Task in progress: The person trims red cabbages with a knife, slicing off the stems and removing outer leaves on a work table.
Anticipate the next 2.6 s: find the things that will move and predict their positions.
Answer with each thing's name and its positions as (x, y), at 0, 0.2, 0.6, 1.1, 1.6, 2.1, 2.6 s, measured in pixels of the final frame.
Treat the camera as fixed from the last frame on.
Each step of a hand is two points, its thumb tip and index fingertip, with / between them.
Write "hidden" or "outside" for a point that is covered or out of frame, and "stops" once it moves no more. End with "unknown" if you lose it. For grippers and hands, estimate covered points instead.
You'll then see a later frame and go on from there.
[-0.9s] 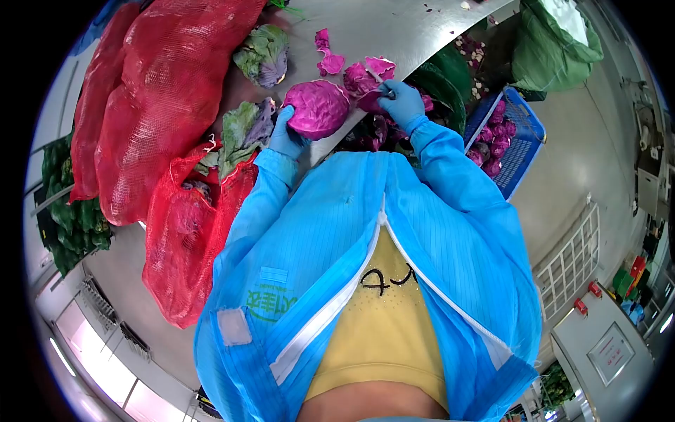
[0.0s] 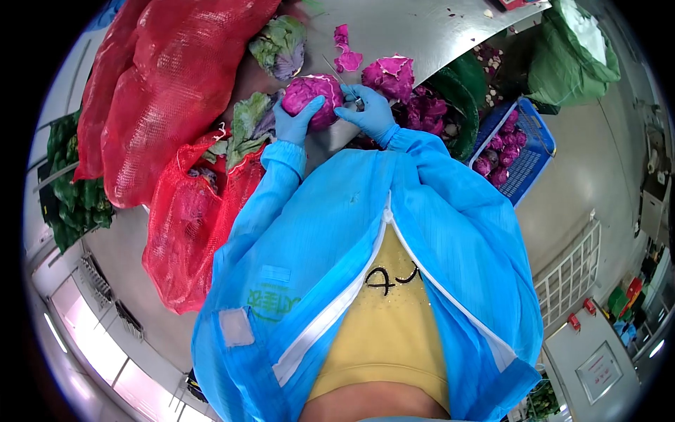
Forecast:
peeled red cabbage: (312, 101) (314, 102) (317, 104) (330, 109) (337, 113) stops
small knife: (343, 84) (338, 83) (350, 89) (380, 60) (359, 96) (374, 91) (386, 90)
purple cabbage leaf: hidden hidden (344, 97) (379, 77) (391, 72) stops
purple cabbage leaf: hidden hidden hidden hidden (355, 106) (366, 103) (378, 100)
left hand: (319, 99)/(287, 97) (322, 100)/(288, 97) (327, 108)/(289, 98) (315, 112)/(312, 97) (340, 122)/(316, 92) unknown
right hand: (337, 111)/(343, 90) (336, 111)/(344, 90) (356, 105)/(359, 95) (369, 87)/(384, 64) (364, 109)/(361, 88) (373, 98)/(374, 90) (381, 98)/(382, 97)

